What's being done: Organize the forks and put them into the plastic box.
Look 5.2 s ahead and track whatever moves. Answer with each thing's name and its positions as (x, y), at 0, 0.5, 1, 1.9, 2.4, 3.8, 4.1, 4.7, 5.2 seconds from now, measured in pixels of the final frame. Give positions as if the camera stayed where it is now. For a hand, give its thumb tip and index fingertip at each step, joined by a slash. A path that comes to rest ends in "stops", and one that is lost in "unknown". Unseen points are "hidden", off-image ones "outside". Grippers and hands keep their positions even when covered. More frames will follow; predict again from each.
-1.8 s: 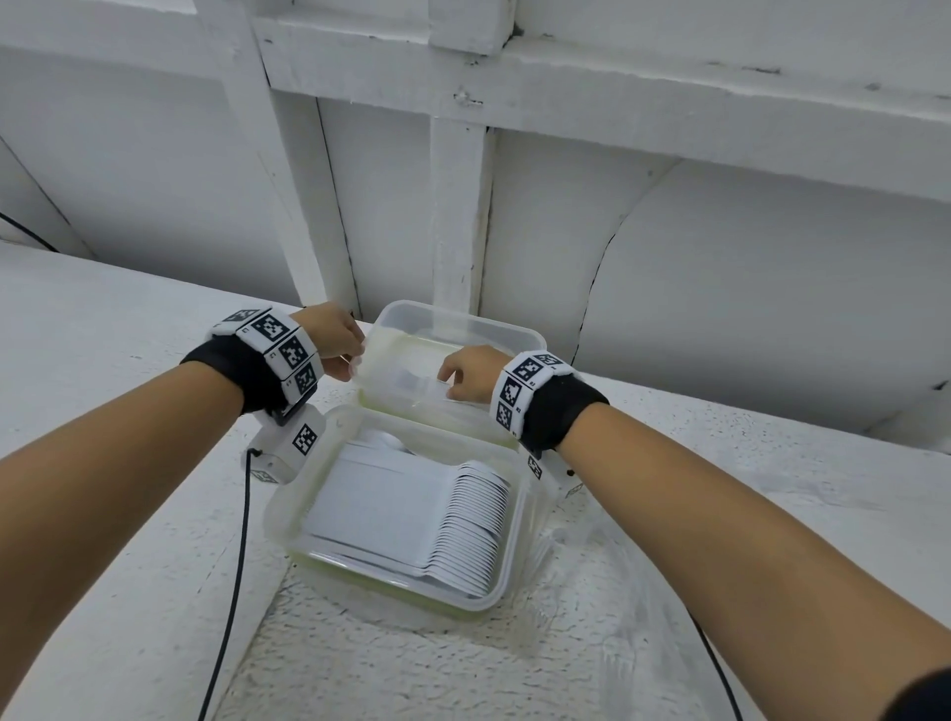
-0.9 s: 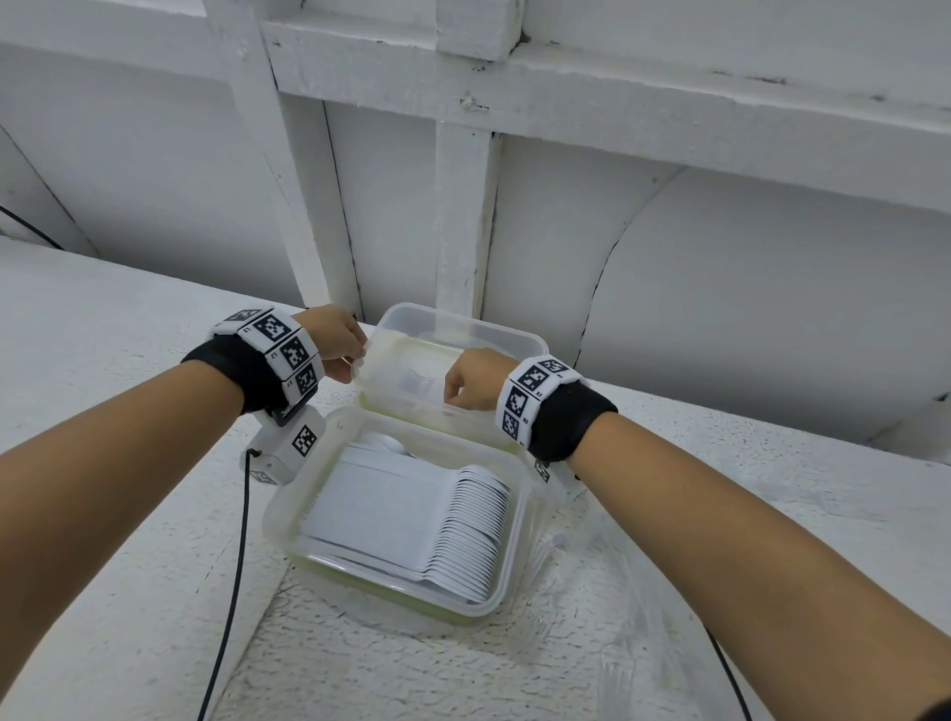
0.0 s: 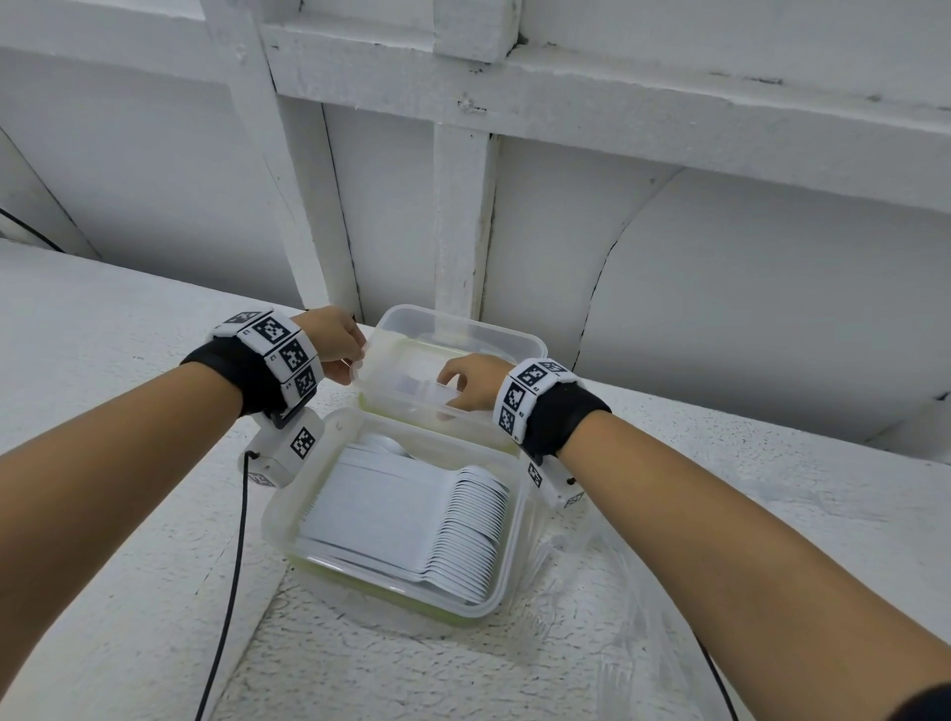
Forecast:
bunch of clear plastic forks: hidden hidden hidden hidden hidden (584, 669) (696, 693) (609, 700) (583, 696)
left hand: (352, 354)/(365, 354) (353, 355)/(365, 354) (354, 354)/(363, 353) (633, 538)/(644, 527) (611, 692)/(615, 629) (610, 611)/(607, 630) (703, 684)/(719, 690) (624, 717)/outside outside
right hand: (442, 410)/(442, 380) (427, 402)/(405, 382) (429, 393)/(425, 358) (697, 632)/(674, 593) outside/(742, 678) outside outside outside outside

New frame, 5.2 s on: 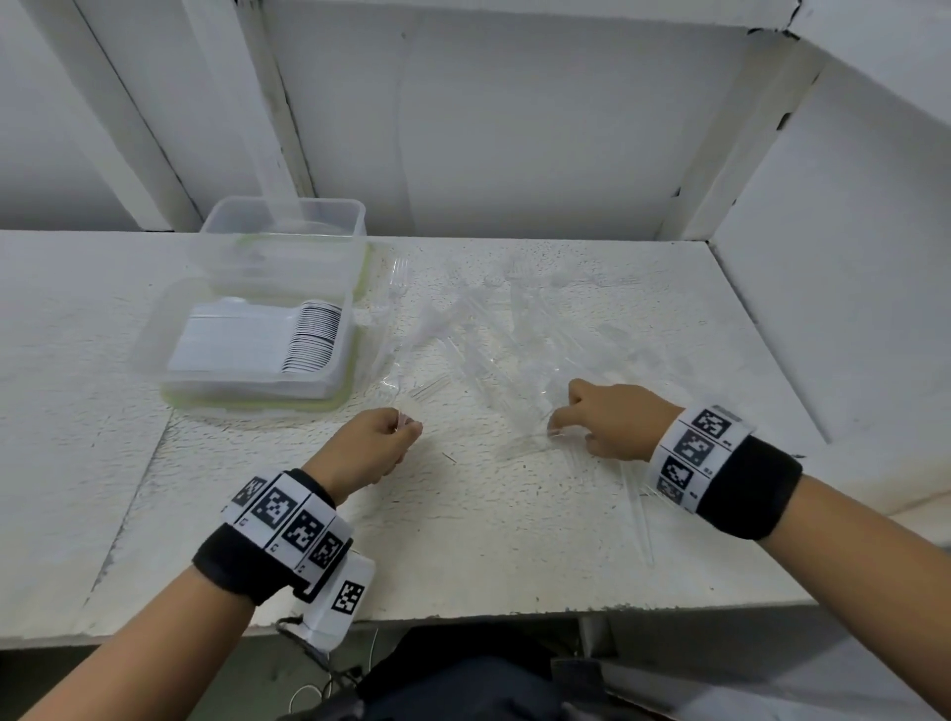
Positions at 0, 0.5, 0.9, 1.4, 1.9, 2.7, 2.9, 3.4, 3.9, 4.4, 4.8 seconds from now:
bunch of clear plastic forks: (407, 410) (457, 386) (477, 376) (500, 365) (427, 322) (425, 360) (420, 367) (484, 376) hidden hidden hidden
bunch of clear plastic forks: (542, 436) (556, 395) (655, 289) (650, 339) (580, 394) (570, 390) (572, 389) (619, 294) (668, 335) (639, 356) (630, 365)
left hand: (419, 419)/(415, 441) (474, 394)/(478, 399) (503, 403)/(515, 369) (508, 380)/(498, 381) (437, 320)/(439, 332) (447, 372)/(441, 374) (441, 377)/(435, 379) (507, 393)/(492, 403) (599, 420)/(573, 427) (606, 427)/(571, 411) (530, 414)/(519, 418)
right hand: (582, 429)/(543, 425) (544, 422)/(546, 404) (635, 301)/(637, 320) (622, 342)/(622, 354) (563, 410)/(572, 383) (561, 395)/(568, 380) (557, 400)/(572, 379) (604, 279)/(609, 288) (656, 348)/(646, 355) (625, 363)/(622, 368) (619, 370)/(623, 383)

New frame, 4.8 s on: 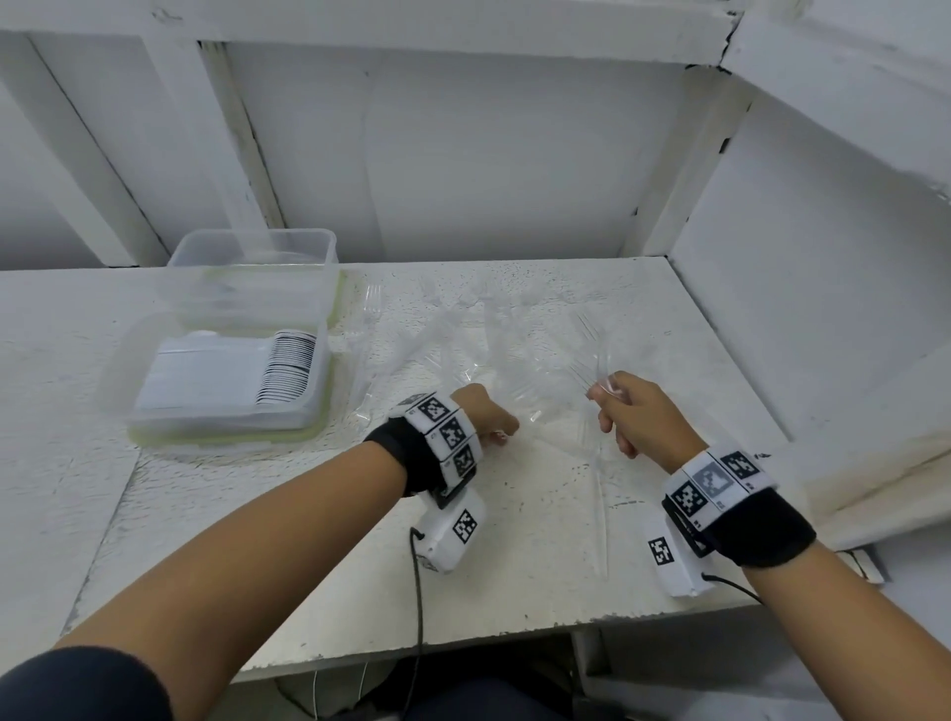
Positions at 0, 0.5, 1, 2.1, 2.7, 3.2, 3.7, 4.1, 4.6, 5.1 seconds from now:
bunch of clear plastic forks: hidden (375, 329) (352, 347) (394, 382) (400, 407) (397, 405) (392, 408) (396, 414) stops
bunch of clear plastic forks: (602, 378) (507, 336) (430, 353) (429, 322) (444, 333) (447, 340) (477, 364) (455, 373) (443, 374) hidden
left hand: (509, 431)/(498, 435) (399, 344)/(375, 372) (395, 344)/(394, 377) (374, 354)/(419, 384) (405, 367)/(425, 409) (401, 362)/(419, 418) (408, 379)/(419, 389) (411, 374)/(418, 387) (408, 376)/(413, 377) (410, 390)/(425, 386)
right hand: (591, 384)/(596, 395) (498, 356)/(494, 371) (416, 375)/(412, 384) (392, 340)/(389, 341) (412, 346)/(418, 311) (411, 352)/(418, 363) (444, 356)/(444, 352) (420, 366)/(417, 362) (417, 373)/(409, 369) (435, 334)/(428, 327)

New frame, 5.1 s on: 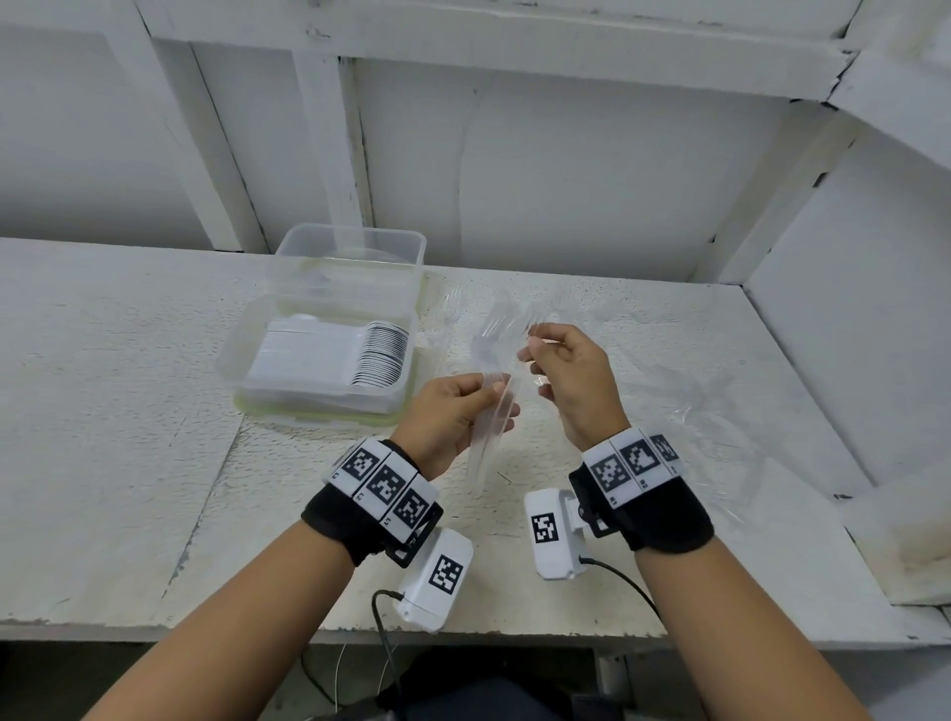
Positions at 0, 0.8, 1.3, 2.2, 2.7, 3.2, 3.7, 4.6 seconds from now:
bunch of clear plastic forks: (493, 407) (487, 420) (482, 379) (397, 214) (344, 259) (339, 282) (343, 277) hidden
left hand: (502, 387)/(517, 384) (508, 398)/(522, 415) (483, 336)/(489, 341) (319, 214)/(321, 232) (279, 251)/(277, 261) (281, 252)/(281, 260) (280, 223)/(278, 238) (514, 369)/(492, 359)
right hand: (531, 337)/(525, 330) (507, 357)/(514, 320) (503, 346)/(506, 319) (435, 230)/(424, 215) (371, 262)/(363, 256) (364, 268)/(358, 272) (367, 247)/(361, 246) (550, 408)/(539, 395)

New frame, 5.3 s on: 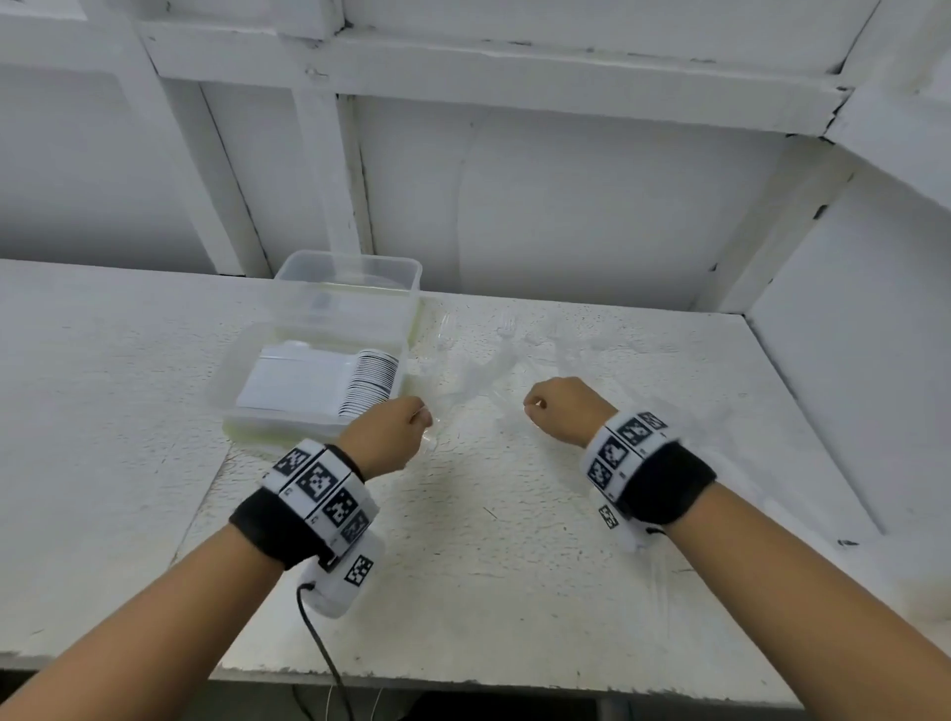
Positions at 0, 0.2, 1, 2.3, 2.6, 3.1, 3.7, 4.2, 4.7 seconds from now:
bunch of clear plastic forks: (429, 421) (419, 421) (484, 435) (445, 411) (449, 396) (465, 417) (445, 420) (480, 433) (412, 391)
bunch of clear plastic forks: hidden hidden hidden (500, 414) (523, 396) (521, 428) (533, 444) (564, 460) (580, 409)
left hand: (427, 406)/(431, 424) (409, 421)/(421, 412) (491, 443)/(469, 431) (426, 406)/(448, 422) (449, 402)/(457, 413) (445, 428)/(457, 427) (442, 428)/(454, 417) (518, 445)/(475, 460) (430, 397)/(436, 400)
right hand: (528, 402)/(531, 409) (502, 408)/(514, 407) (622, 407)/(611, 407) (500, 401)/(499, 399) (525, 376)/(523, 389) (532, 401)/(524, 407) (521, 454)/(532, 459) (544, 435)/(542, 448) (585, 414)/(575, 427)

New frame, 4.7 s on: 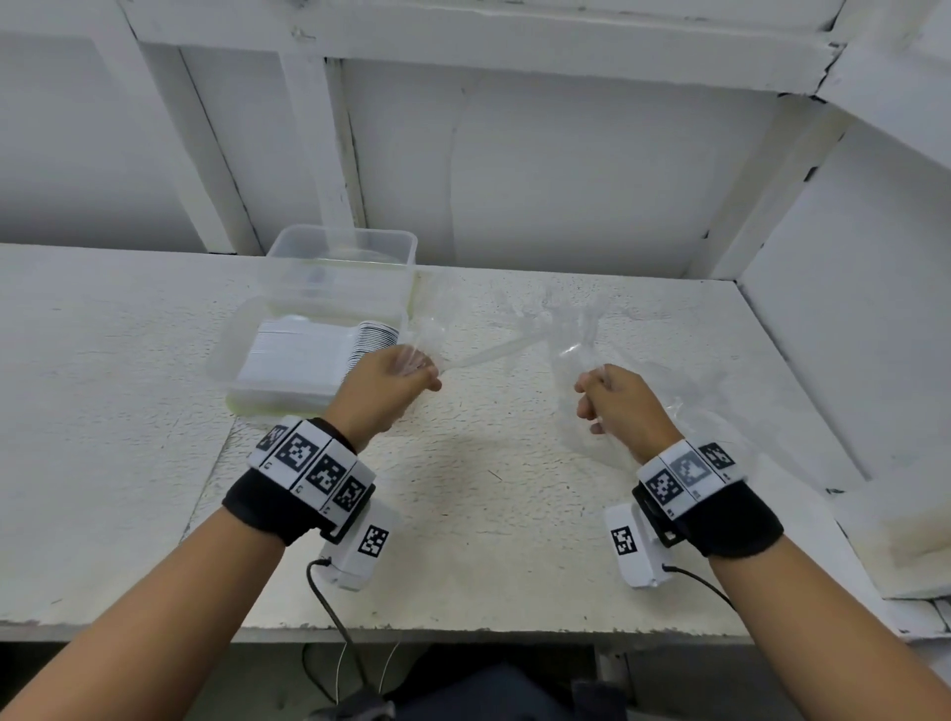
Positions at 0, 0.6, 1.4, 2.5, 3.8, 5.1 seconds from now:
bunch of clear plastic forks: (416, 357) (440, 374) (468, 376) (482, 376) (468, 380) (462, 403)
bunch of clear plastic forks: (580, 372) (498, 369) (526, 346) (522, 354) (531, 326) (514, 314)
left hand: (433, 362)/(440, 365) (465, 390)/(454, 404) (470, 371)/(480, 396) (482, 372)/(492, 399) (467, 358)/(484, 410) (463, 364)/(479, 412)
right hand: (584, 376)/(575, 389) (490, 383)/(489, 361) (513, 353)/(517, 366) (495, 356)/(490, 348) (506, 330)/(504, 344) (500, 331)/(500, 334)

